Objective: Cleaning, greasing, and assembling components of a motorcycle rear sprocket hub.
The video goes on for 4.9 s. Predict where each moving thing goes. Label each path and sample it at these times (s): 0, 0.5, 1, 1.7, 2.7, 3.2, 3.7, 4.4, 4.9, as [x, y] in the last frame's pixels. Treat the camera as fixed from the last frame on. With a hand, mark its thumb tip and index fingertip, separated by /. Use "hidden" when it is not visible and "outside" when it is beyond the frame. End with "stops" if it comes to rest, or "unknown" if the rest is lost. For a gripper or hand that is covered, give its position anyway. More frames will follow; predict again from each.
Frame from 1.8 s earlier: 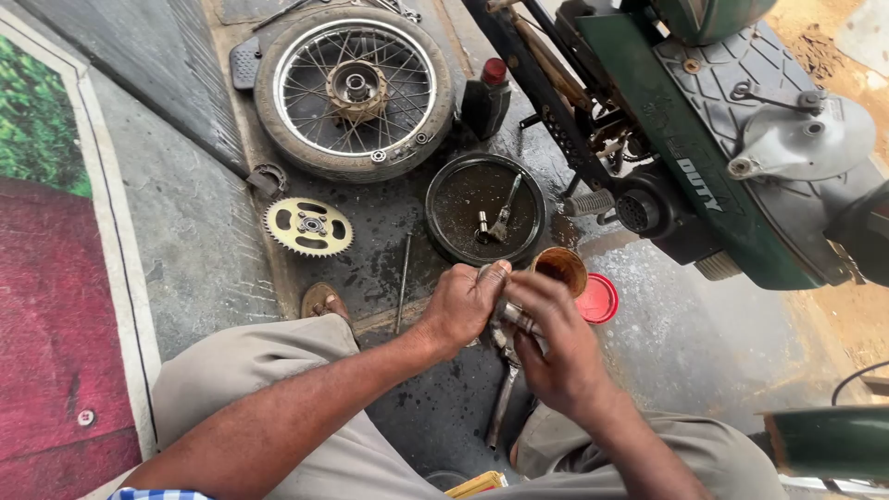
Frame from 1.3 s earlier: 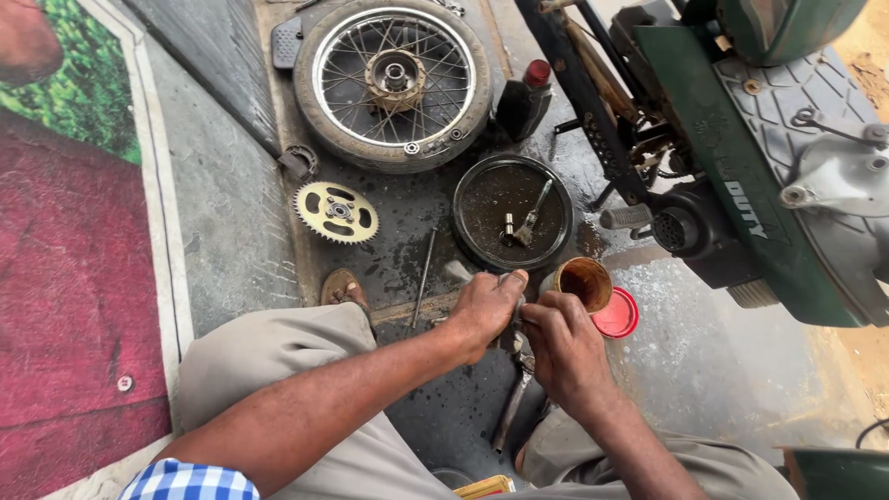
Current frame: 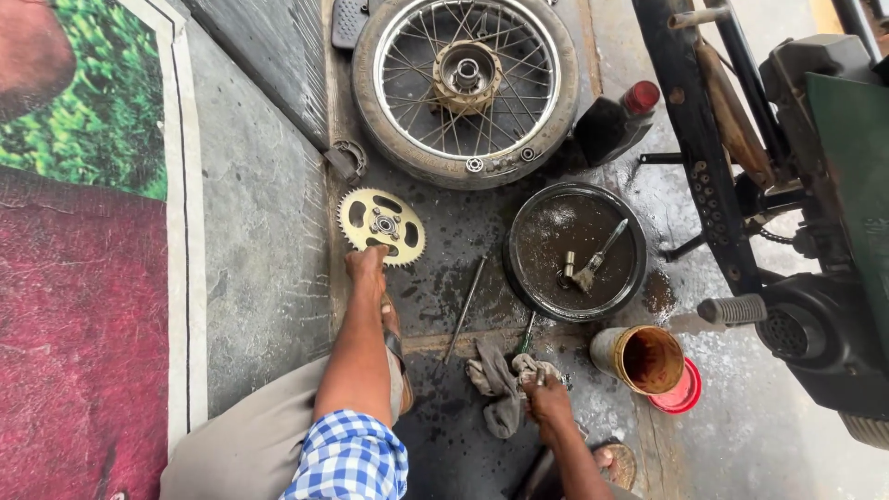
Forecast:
gold rear sprocket with hub: [382, 226] [477, 215] [613, 439] [574, 417] [638, 456] [612, 408] [571, 350] [583, 389] [677, 449]
silver hollow axle sleeve: [580, 415] [612, 324] outside outside outside outside outside [678, 485] [599, 391]
left hand: [387, 247]/[380, 250] [455, 204]/[445, 207] [617, 358]/[649, 393] [669, 364]/[697, 398] outside/[734, 447] [598, 411]/[611, 378] [476, 364]/[490, 358] [589, 318]/[583, 335] [616, 300]/[605, 333]
right hand: [531, 380]/[534, 378] [657, 338]/[636, 319] outside outside outside outside outside outside/[701, 483] outside/[687, 461]

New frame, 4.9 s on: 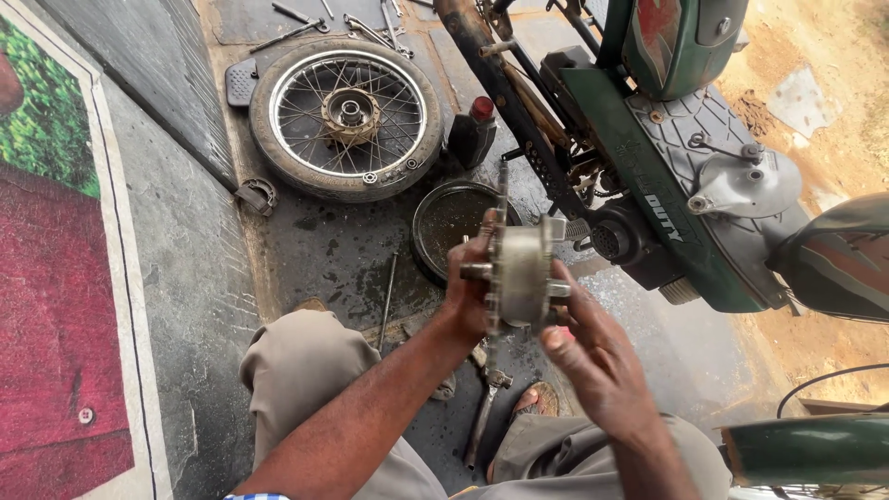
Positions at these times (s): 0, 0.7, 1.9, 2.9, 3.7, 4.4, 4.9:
gold rear sprocket with hub: [514, 274] [555, 289] [556, 291] [547, 281] [507, 273] [487, 276] [494, 269]
silver hollow axle sleeve: [476, 272] [543, 287] hidden [522, 279] [529, 284] [568, 279] [561, 272]
left hand: [480, 216]/[488, 250] [526, 275]/[480, 243] [552, 309]/[543, 273] [536, 290]/[525, 268] [506, 255]/[504, 239] [447, 318]/[453, 306] [472, 292]/[483, 283]
right hand: [539, 337]/[527, 284] [597, 302]/[555, 283] [607, 308]/[566, 284] [600, 294]/[567, 274] [605, 318]/[615, 284] [578, 309]/[587, 274] [565, 299]/[571, 262]

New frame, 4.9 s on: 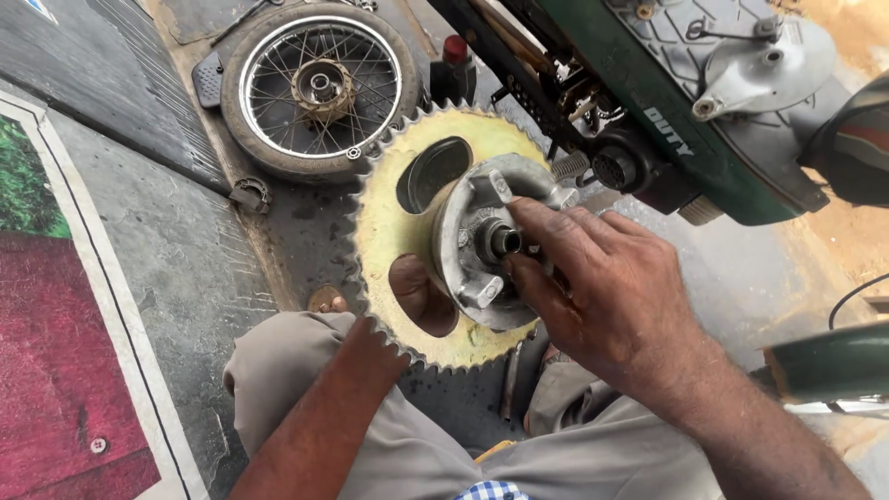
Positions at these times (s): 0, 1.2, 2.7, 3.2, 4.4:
gold rear sprocket with hub: [461, 239] [467, 239] [540, 241] [554, 256] [531, 196]
silver hollow axle sleeve: [504, 242] [507, 237] [557, 248] [581, 263] [548, 178]
left hand: [439, 269]/[454, 255] [434, 242]/[469, 227] [411, 251]/[493, 225] [428, 289]/[509, 230] [439, 200]/[485, 170]
right hand: [513, 272]/[513, 227] [531, 289]/[509, 238] [541, 269]/[528, 254] [570, 313]/[562, 300] [532, 279]/[524, 265]

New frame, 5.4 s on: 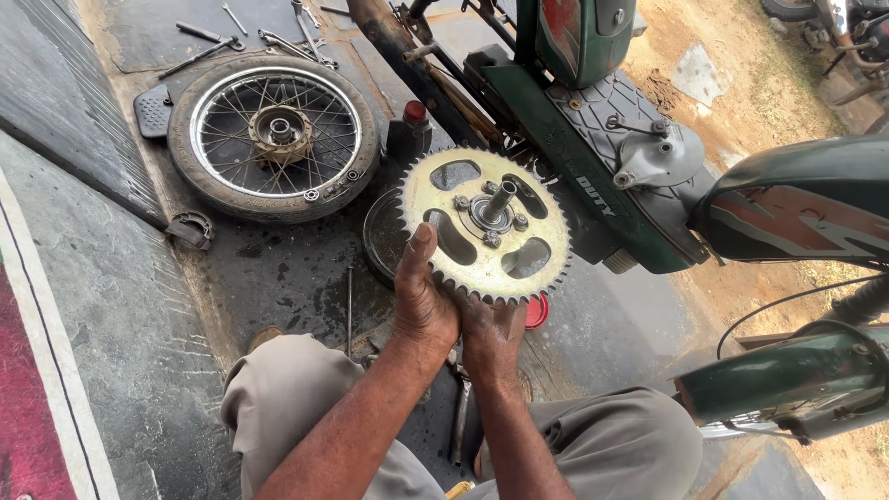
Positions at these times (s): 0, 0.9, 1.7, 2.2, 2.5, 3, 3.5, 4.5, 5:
gold rear sprocket with hub: [485, 225] [351, 226] [334, 203] [329, 205] [352, 200] [444, 191] [392, 189] [401, 204] [397, 223]
silver hollow axle sleeve: [500, 200] [376, 210] [351, 181] [352, 185] [366, 179] [441, 168] [388, 162] [402, 180] [404, 199]
grey cleaning rag: hidden [439, 367] [469, 337] [432, 355] [450, 324] [479, 274] [455, 362] [482, 339] [468, 343]
left hand: [427, 236]/[448, 216] [307, 250]/[312, 217] [270, 239]/[292, 211] [282, 230]/[285, 205] [292, 228]/[301, 196] [380, 222]/[397, 180] [324, 222]/[335, 184] [332, 227]/[350, 181] [332, 241]/[353, 193]
right hand: [453, 285]/[456, 277] [461, 356]/[465, 353] [429, 353]/[433, 349] [443, 350]/[448, 338] [451, 290]/[452, 284] [472, 278]/[468, 263] [470, 328]/[456, 331] [486, 327]/[474, 308] [482, 331]/[467, 319]

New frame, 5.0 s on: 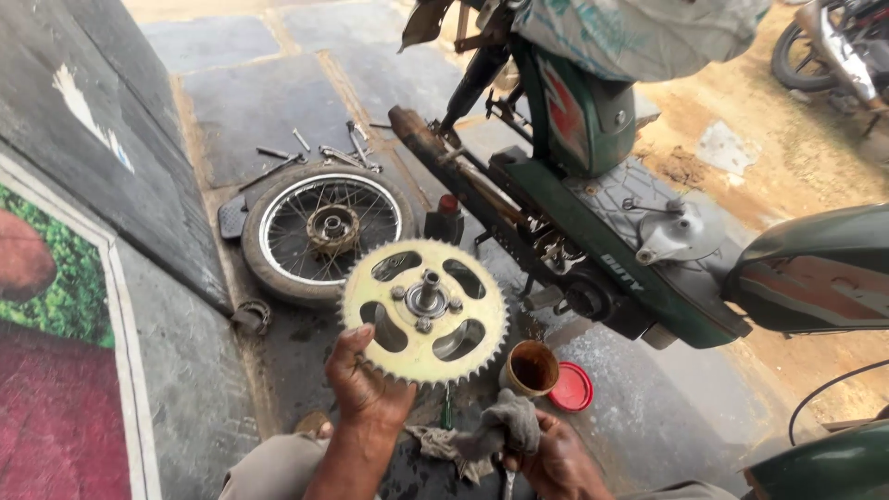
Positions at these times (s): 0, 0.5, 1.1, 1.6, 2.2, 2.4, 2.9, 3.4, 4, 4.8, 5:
gold rear sprocket with hub: [424, 311] [394, 328] [430, 319] [454, 320] [456, 320] [460, 321] [474, 320] [482, 333] [490, 348] [493, 348] [499, 351]
silver hollow axle sleeve: [429, 290] [402, 311] [439, 302] [467, 312] [471, 312] [475, 314] [481, 306] [503, 336] [505, 346] [501, 348] hidden
grey cleaning rag: [500, 428] [517, 402] [540, 366] [569, 380] [567, 368] [562, 368] [476, 442] outside stops
left hand: [368, 330]/[387, 288] [370, 331]/[384, 298] [376, 339]/[397, 298] [388, 350]/[419, 315] [397, 346]/[429, 309] [405, 344]/[434, 309] [410, 342]/[453, 312] [418, 364]/[446, 327] [447, 370]/[477, 332] [457, 370]/[482, 337] [462, 368]/[485, 344]

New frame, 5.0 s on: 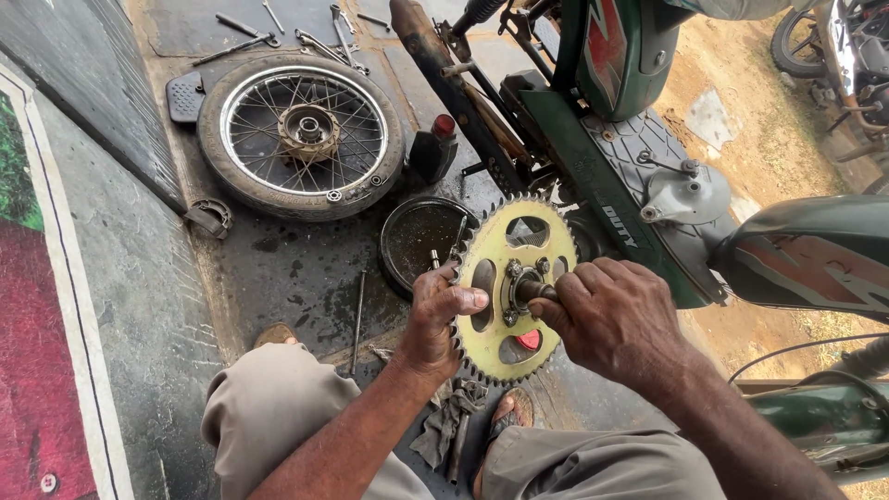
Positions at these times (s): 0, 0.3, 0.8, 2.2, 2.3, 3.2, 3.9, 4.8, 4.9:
gold rear sprocket with hub: [514, 289] [513, 279] [516, 279] [506, 281] [511, 279] [501, 284] stops
left hand: [473, 301]/[495, 278] [470, 291]/[494, 267] [472, 293]/[493, 271] [476, 305]/[495, 276] [479, 307]/[498, 277] [480, 316]/[499, 273] [479, 317]/[498, 263] [492, 321]/[499, 262] [493, 322]/[497, 261]
right hand: [537, 305]/[566, 302] [551, 298]/[557, 286] [548, 293]/[569, 291] [558, 311]/[559, 286] [562, 308]/[578, 306] [555, 315]/[575, 308] [545, 316]/[560, 316] [535, 321]/[552, 292] [548, 306]/[551, 294]

